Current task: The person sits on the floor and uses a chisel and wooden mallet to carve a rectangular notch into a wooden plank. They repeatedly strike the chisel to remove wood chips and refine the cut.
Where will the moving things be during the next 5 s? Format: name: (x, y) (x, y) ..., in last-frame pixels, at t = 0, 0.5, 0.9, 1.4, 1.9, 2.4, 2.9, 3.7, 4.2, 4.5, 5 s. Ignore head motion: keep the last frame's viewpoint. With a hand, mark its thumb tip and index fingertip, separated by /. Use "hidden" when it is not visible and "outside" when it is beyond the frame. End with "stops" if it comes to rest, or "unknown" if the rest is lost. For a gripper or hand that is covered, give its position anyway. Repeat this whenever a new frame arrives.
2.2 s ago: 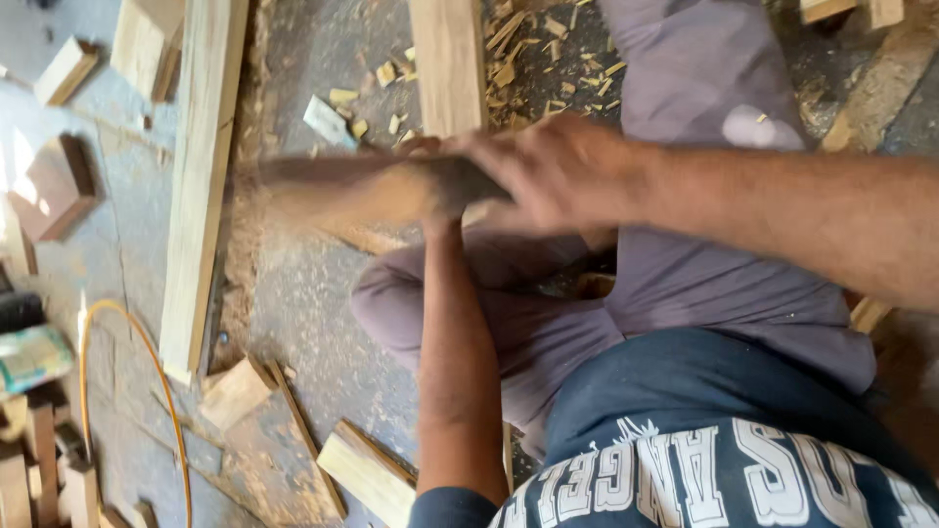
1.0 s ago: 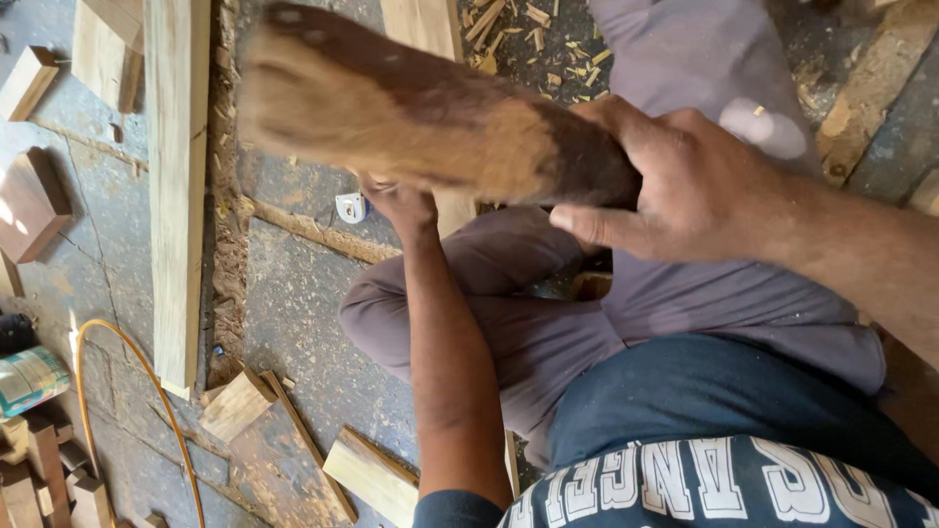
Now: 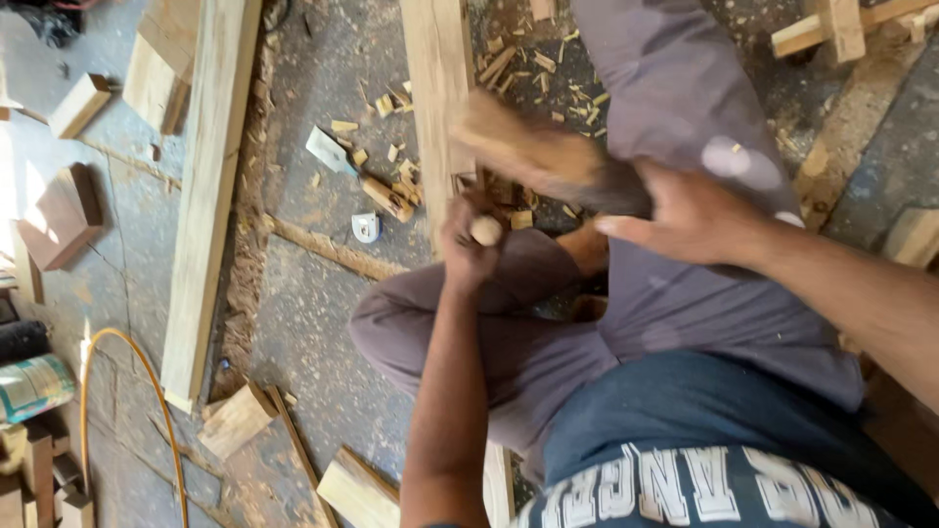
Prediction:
wooden club mallet: (580, 173) (713, 153) (737, 150) (647, 139) (403, 164) (400, 136) (469, 136) (661, 129) (450, 160) (262, 230) (636, 139)
chisel with round wooden handle: (475, 217) (442, 198) (408, 195) (415, 178) (416, 188) (431, 171) (426, 173) (423, 190) (430, 204) (419, 200) (402, 193)
left hand: (487, 205)/(476, 192) (437, 179)/(422, 177) (414, 178)/(400, 181) (425, 164)/(417, 165) (430, 159)/(399, 147) (425, 133)/(391, 122) (435, 140)/(425, 137) (432, 171)/(425, 170) (442, 192)/(431, 182) (448, 191)/(427, 169) (391, 173)/(386, 177)
right hand: (610, 226)/(634, 168) (702, 180)/(712, 186) (721, 168)/(729, 177) (639, 186)/(654, 127) (463, 198)/(457, 127) (446, 181)/(447, 113) (536, 178)/(547, 119) (669, 187)/(701, 173) (538, 238)/(540, 161) (430, 255)/(417, 176) (656, 198)/(680, 152)

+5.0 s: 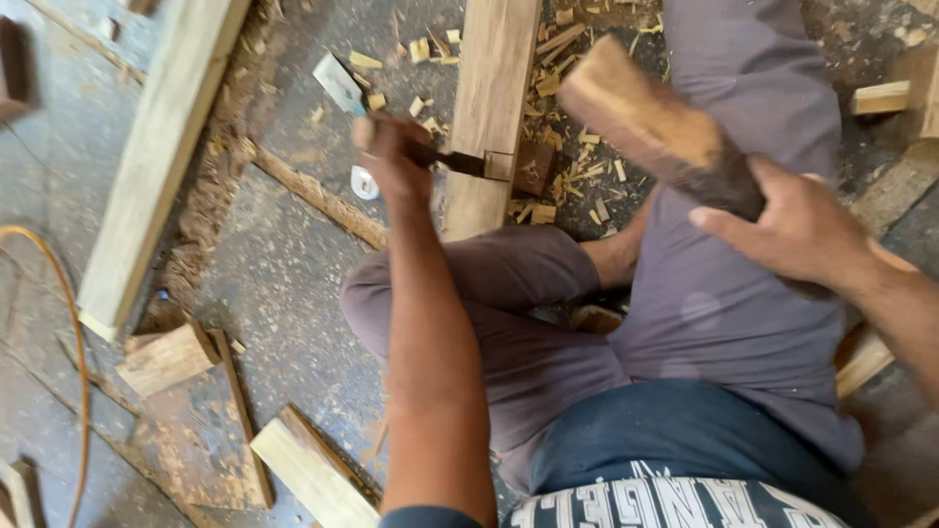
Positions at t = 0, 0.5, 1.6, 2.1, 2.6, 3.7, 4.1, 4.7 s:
wooden club mallet: (690, 154) (744, 159) (785, 108) (803, 91) (880, 96) (649, 70) (873, 121) (850, 121)
chisel with round wooden handle: (421, 151) (405, 164) hidden hidden (482, 108) (446, 100) (444, 104) (439, 112)
left hand: (413, 126)/(406, 128) (366, 137)/(367, 143) (496, 70)/(493, 68) unknown
right hand: (697, 221)/(728, 178) (739, 215)/(759, 199) (787, 163)/(799, 159) (809, 154)/(813, 152) (725, 73)/(731, 31) (671, 139)/(693, 124) (851, 193)/(853, 186) (847, 172)/(827, 176)

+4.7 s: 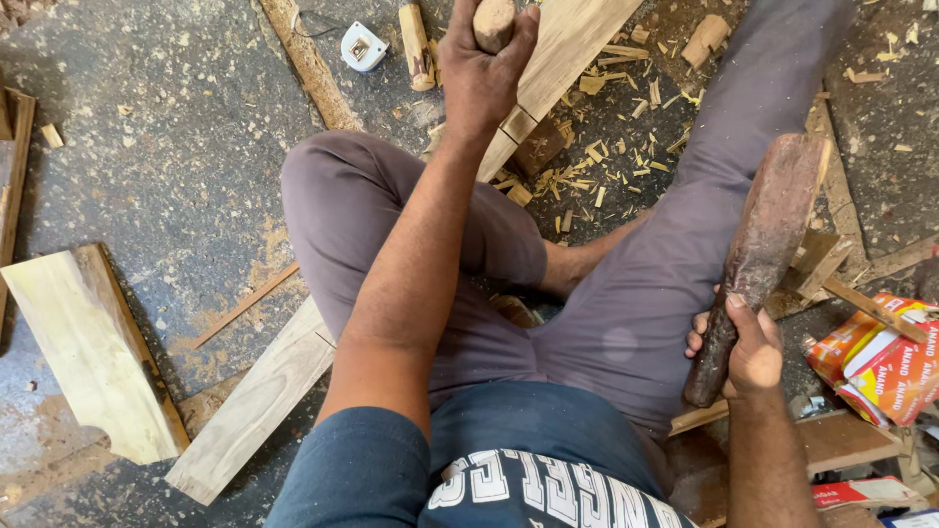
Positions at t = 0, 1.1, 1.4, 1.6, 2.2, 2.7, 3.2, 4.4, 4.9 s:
wooden club mallet: (759, 264) (866, 338) (691, 241) (760, 266) stops
chisel with round wooden handle: (496, 44) (608, 119) (592, 112) (596, 118) (597, 125) (612, 139) (648, 158) (609, 128) (614, 129)
left hand: (528, 22)/outside (658, 135)/(657, 98) (638, 124)/(632, 81) (630, 132)/(646, 89) (651, 153)/(664, 119) (670, 177)/(668, 172) (712, 200)/(735, 184) (681, 148)/(685, 118) (672, 165)/(689, 115)
right hand: (738, 297)/(721, 292) (724, 309)/(726, 313) (657, 306)/(664, 303) (705, 330)/(721, 315) (720, 312)/(719, 321) (720, 315)/(724, 310) (722, 313)/(726, 304) (730, 311)/(735, 306) (729, 312)/(734, 305)

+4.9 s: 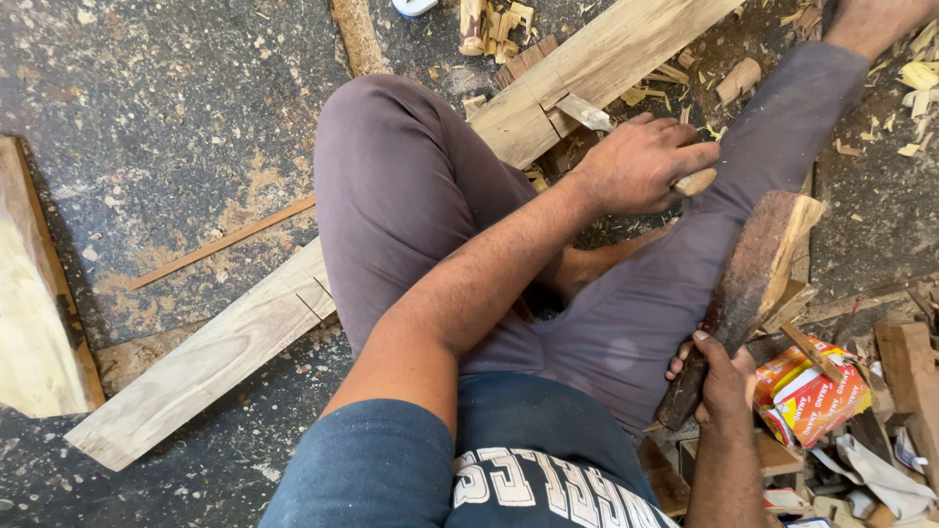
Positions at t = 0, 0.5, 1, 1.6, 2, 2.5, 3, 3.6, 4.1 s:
wooden club mallet: (738, 301) (745, 304) (818, 325) (838, 221) (702, 203) (619, 257) (612, 255) (619, 251) (799, 170)
chisel with round wooden handle: (643, 147) (626, 154) (626, 160) (634, 66) (603, 103) (530, 32) (555, 45) (557, 45) (579, 71)
left hand: (687, 193)/(719, 151) (651, 197)/(695, 164) (673, 197)/(694, 165) (688, 86)/(679, 41) (640, 118)/(650, 79) outside outside (595, 26)/(586, 20) (614, 85)/(605, 64)
right hand: (698, 336)/(701, 330) (700, 337)/(705, 336) (718, 361)/(735, 343) (737, 300)/(777, 269) (662, 265)/(672, 254) (603, 272)/(593, 274) (600, 267)/(591, 264) (602, 262)/(595, 259) (673, 209)/(691, 219)

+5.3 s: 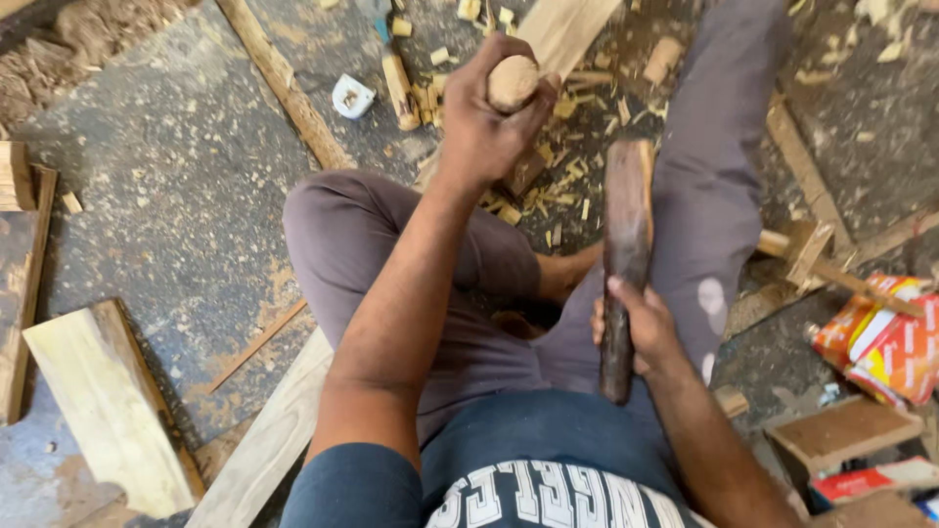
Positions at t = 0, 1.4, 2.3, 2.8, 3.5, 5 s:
wooden club mallet: (625, 264) (701, 199) outside (844, 229) (831, 232) (711, 240)
chisel with round wooden handle: (502, 95) (589, 146) (581, 137) (574, 140) (588, 123) (570, 145)
left hand: (553, 79)/(539, 71) (648, 155)/(640, 102) (643, 139)/(617, 98) (630, 141)/(603, 109) (654, 118)/(632, 75) (628, 158)/(610, 117)
right hand: (612, 280)/(605, 276) (679, 293)/(689, 285) outside (751, 296)/(770, 281) (733, 315)/(756, 288) (662, 331)/(673, 311)

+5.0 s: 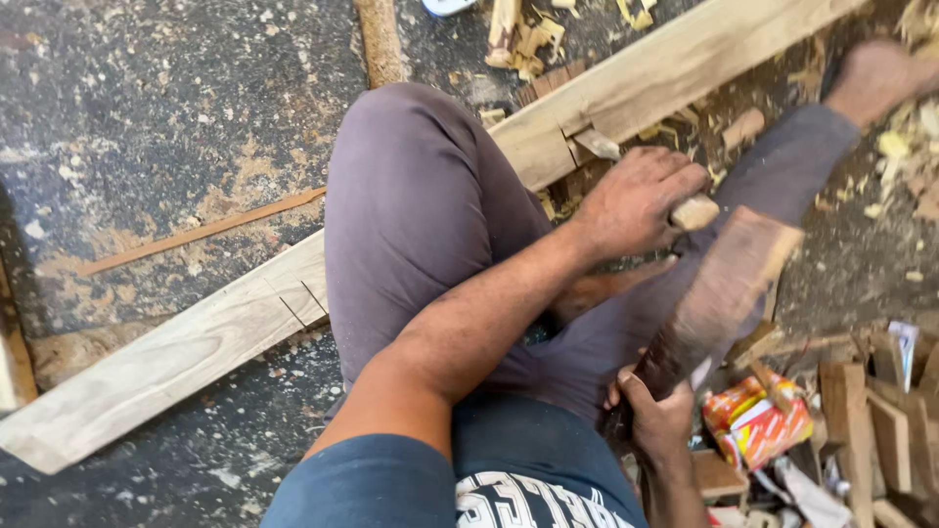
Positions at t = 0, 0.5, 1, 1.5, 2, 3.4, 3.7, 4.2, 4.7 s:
wooden club mallet: (704, 315) (854, 481) (770, 362) (695, 346) (702, 346) (692, 327) (854, 295) (666, 225) (587, 249)
chisel with round wooden handle: (646, 179) (653, 181) (674, 152) (645, 182) (648, 189) (616, 111) (582, 101) (590, 110) (575, 92)
left hand: (691, 220)/(705, 176) (691, 213)/(709, 168) (709, 173)/(737, 132) (699, 233)/(721, 204) (678, 236)/(713, 197) (658, 125)/(660, 81) (615, 110)/(609, 97) (624, 125)/(615, 114) (622, 93)/(609, 93)
right hand: (627, 374)/(640, 360) (910, 474)/outside (686, 412)/(702, 401) (648, 387)/(656, 382) (653, 387)/(659, 384) (643, 370)/(645, 374) (781, 399)/(826, 355) (634, 272)/(635, 256) (573, 264)/(559, 266)

